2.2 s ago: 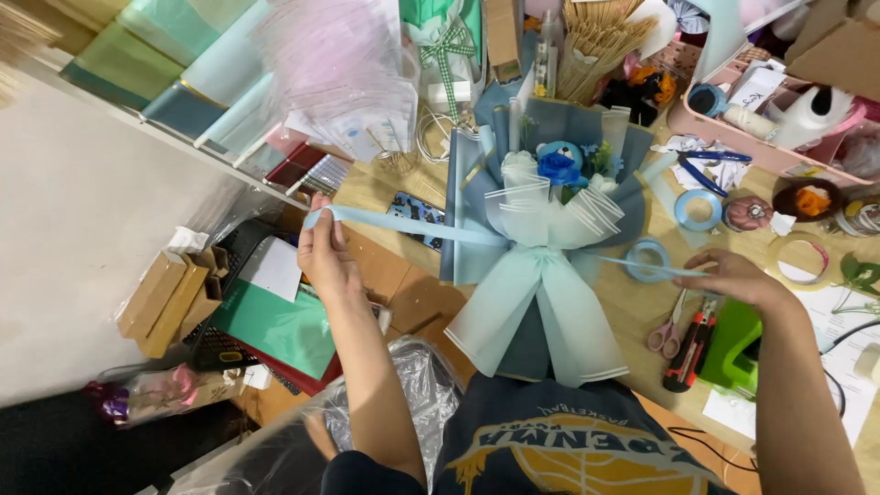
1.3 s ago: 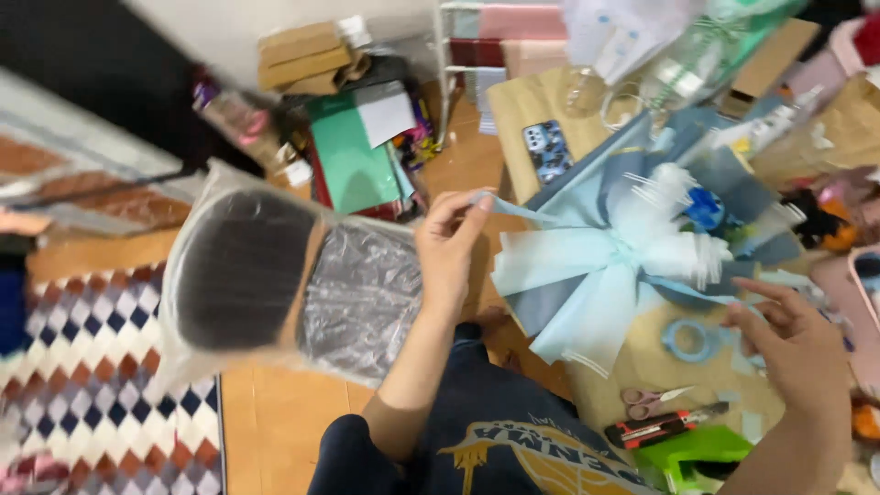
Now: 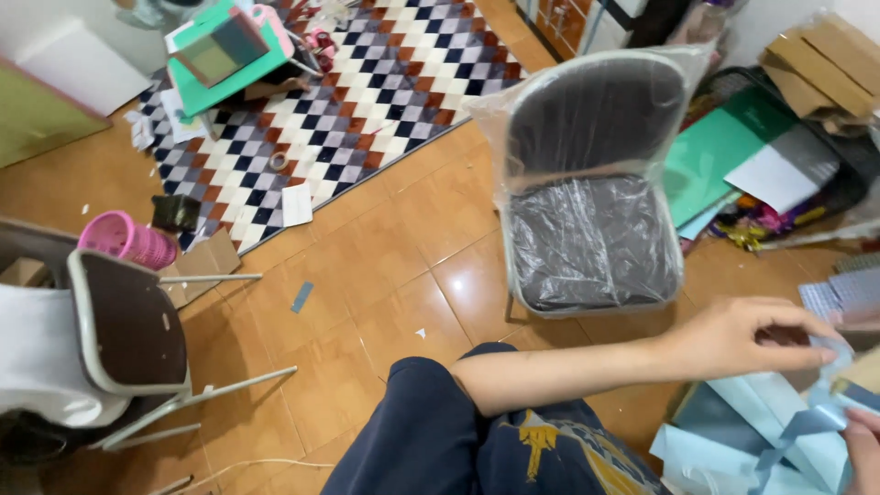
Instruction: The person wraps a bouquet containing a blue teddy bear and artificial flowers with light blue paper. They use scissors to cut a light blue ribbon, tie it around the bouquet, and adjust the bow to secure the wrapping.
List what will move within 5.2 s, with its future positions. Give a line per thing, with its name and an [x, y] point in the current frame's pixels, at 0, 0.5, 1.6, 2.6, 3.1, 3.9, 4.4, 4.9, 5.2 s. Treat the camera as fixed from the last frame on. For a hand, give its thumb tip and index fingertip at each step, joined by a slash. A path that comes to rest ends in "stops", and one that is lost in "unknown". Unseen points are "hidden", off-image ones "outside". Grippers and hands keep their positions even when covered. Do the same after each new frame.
light blue satin ribbon: [814, 410] outside outside outside outside outside outside outside outside
left hand: [822, 360]/[840, 348] outside outside outside outside outside outside outside outside

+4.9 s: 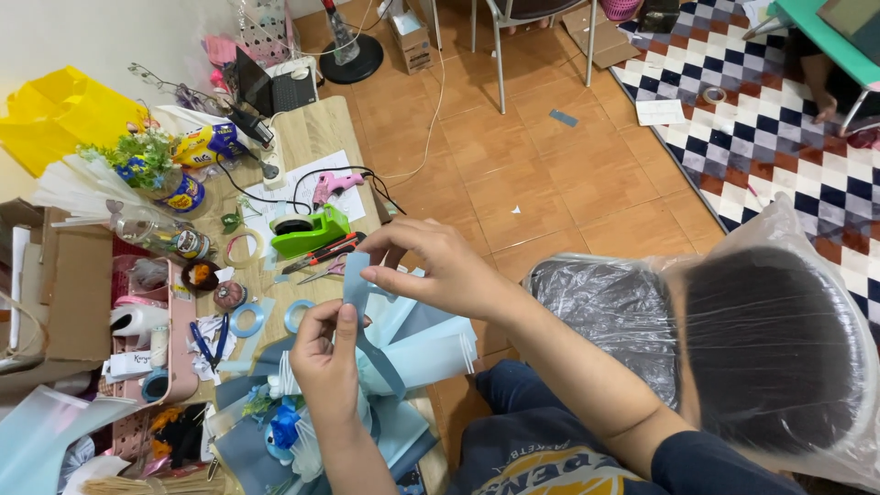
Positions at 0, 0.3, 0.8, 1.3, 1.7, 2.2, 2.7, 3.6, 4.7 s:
light blue satin ribbon: [357, 313] [348, 310] [382, 307] [369, 313] [292, 305] [233, 370] [268, 339] [297, 320] [308, 341]
left hand: [348, 307]/[352, 309] [340, 311]/[343, 310] [383, 315]/[389, 325] [355, 318]/[365, 324] [298, 339]/[305, 335] [209, 372]/[225, 368] [222, 351]/[230, 341] outside outside
right hand: [366, 273]/[359, 248] [554, 156]/[619, 101] [381, 301]/[389, 303] [391, 282]/[388, 280] [286, 251]/[288, 253] [307, 331]/[314, 320] [350, 399]/[344, 398] [266, 266]/[274, 268] [298, 269]/[294, 269]

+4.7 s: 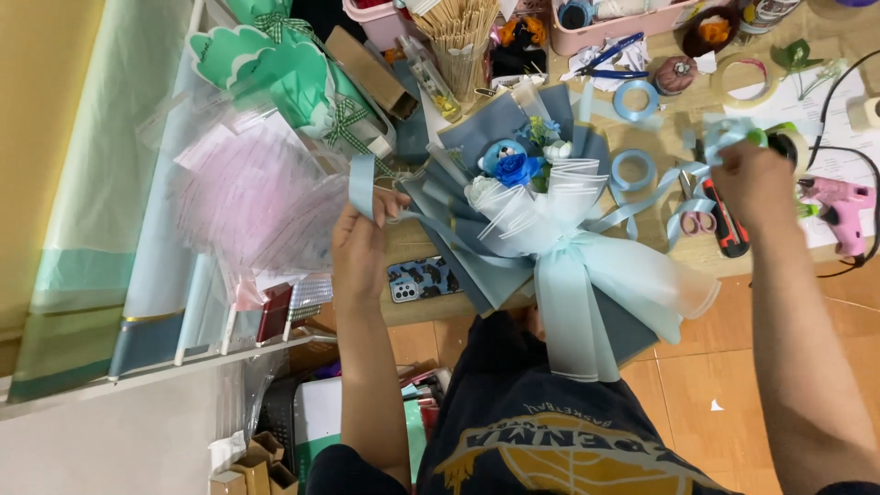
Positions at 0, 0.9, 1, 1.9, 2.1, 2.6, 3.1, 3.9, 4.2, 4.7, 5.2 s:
light blue satin ribbon: [626, 212] [673, 178] [676, 174] [665, 169] [607, 199] [610, 212] [643, 215] [686, 176] [669, 168] [653, 177] [628, 157]
left hand: [380, 213]/[387, 228] [524, 272]/[514, 276] [522, 268]/[513, 272] [510, 257]/[505, 259] [509, 264]/[495, 265] [407, 273]/[378, 248] [393, 285]/[308, 286] [576, 184]/[518, 124] [611, 158]/[570, 130] [684, 119]/[669, 128] [679, 74]/[662, 65]
right hand: [716, 172]/[715, 163] [592, 228]/[597, 222] [591, 226]/[597, 223] [598, 211]/[606, 206] [615, 205]/[612, 193] [689, 153]/[681, 151] [756, 99]/[734, 100] [727, 67]/[743, 91] [694, 64]/[707, 89] [674, 57]/[675, 76] [609, 189]/[608, 169]

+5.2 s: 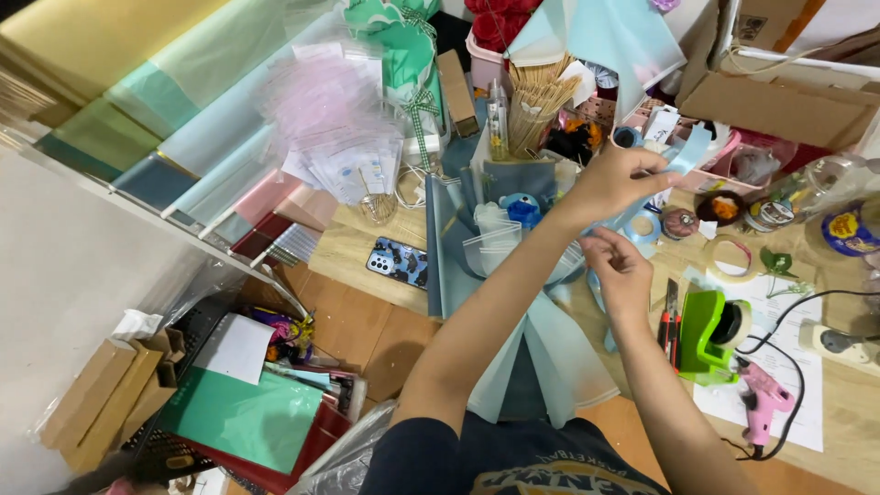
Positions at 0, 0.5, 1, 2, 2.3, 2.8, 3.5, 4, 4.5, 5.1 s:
light blue satin ribbon: [612, 227] [589, 247] [590, 245] [603, 206] [596, 196] [602, 184] [583, 193] [572, 210] [585, 208] [611, 179]
left hand: [673, 180]/[667, 175] [680, 183]/[677, 178] [672, 185]/[671, 178] [632, 188]/[641, 133] [612, 184]/[621, 152] [612, 179]/[617, 173] [613, 176]/[595, 176] [618, 171]/[617, 167] [626, 175]/[626, 178] [604, 180]/[609, 184]
right hand: [587, 244]/[594, 229] [591, 241]/[595, 239] [596, 244]/[585, 245] [609, 208]/[610, 201] [686, 149]/[655, 137] [769, 40]/[750, 54] [788, 75]/[754, 96] [579, 209]/[599, 224] [653, 157]/[639, 165] [640, 123]/[668, 166]

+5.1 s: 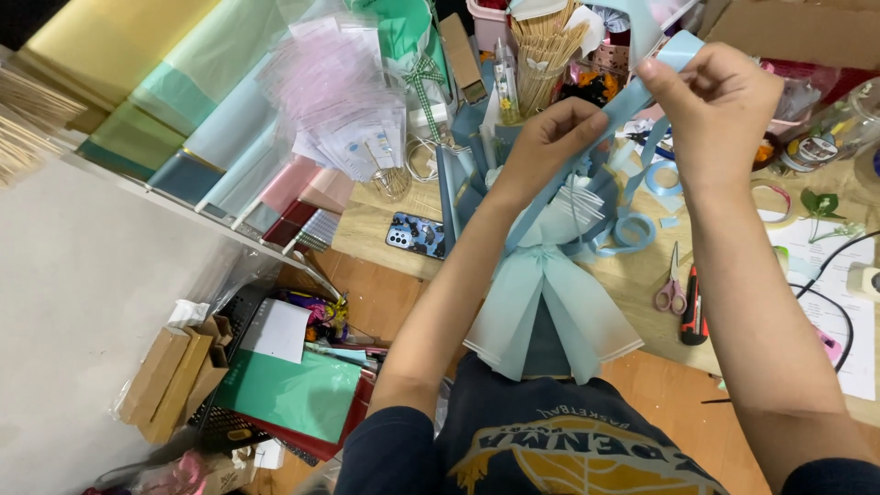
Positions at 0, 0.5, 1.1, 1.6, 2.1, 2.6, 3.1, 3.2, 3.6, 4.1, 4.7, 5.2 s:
light blue satin ribbon: [612, 121] [613, 138] [619, 139] [612, 134] [545, 209] [564, 212] [555, 217] [556, 215] [559, 208] [566, 198] [598, 155] [562, 212]
left hand: [602, 122]/[609, 126] [581, 95]/[588, 80] [634, 105]/[641, 103] [540, 178]/[544, 179] [446, 183]/[453, 183] [550, 217]/[552, 217] [523, 219]/[524, 224] [515, 221]/[517, 224] [502, 208]/[504, 207] [495, 226]/[497, 218] [480, 180]/[481, 178] [518, 102]/[523, 93]
right hand: [639, 58]/[673, 100] [655, 66]/[638, 103] [658, 83]/[639, 70] [828, 10]/outside [723, 190]/[759, 229] [585, 214]/[564, 194] [625, 213]/[633, 228] [650, 209]/[648, 219] [679, 210]/[678, 222] [744, 147]/[740, 142] [824, 129]/[811, 118] [777, 60]/[767, 66]

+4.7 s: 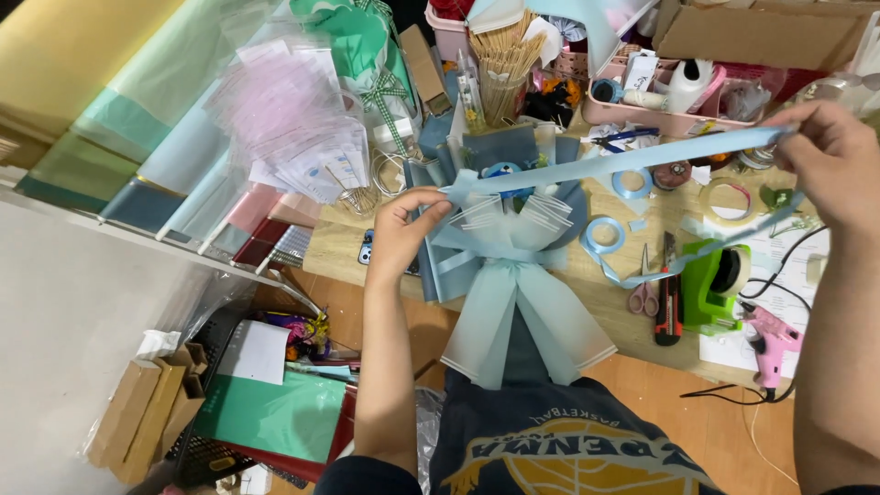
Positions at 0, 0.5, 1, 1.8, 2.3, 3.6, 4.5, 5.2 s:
light blue satin ribbon: [564, 173] [530, 238] [485, 188] [539, 3] outside [597, 259] [542, 323] [472, 475]
blue teddy bear bouquet in light blue wrapping: [512, 247] [512, 247] [512, 247] [512, 247] [512, 247] [511, 252] [495, 298] [420, 490]
left hand: [446, 205]/[447, 203] [475, 132]/[480, 123] [532, 19]/outside outside outside [500, 277]/[474, 272] [501, 364]/[466, 335] outside
right hand: [781, 137]/[768, 127] [732, 78]/[723, 83] outside outside outside [775, 194]/[751, 159] [542, 318]/[529, 306] [456, 488]/[449, 469]

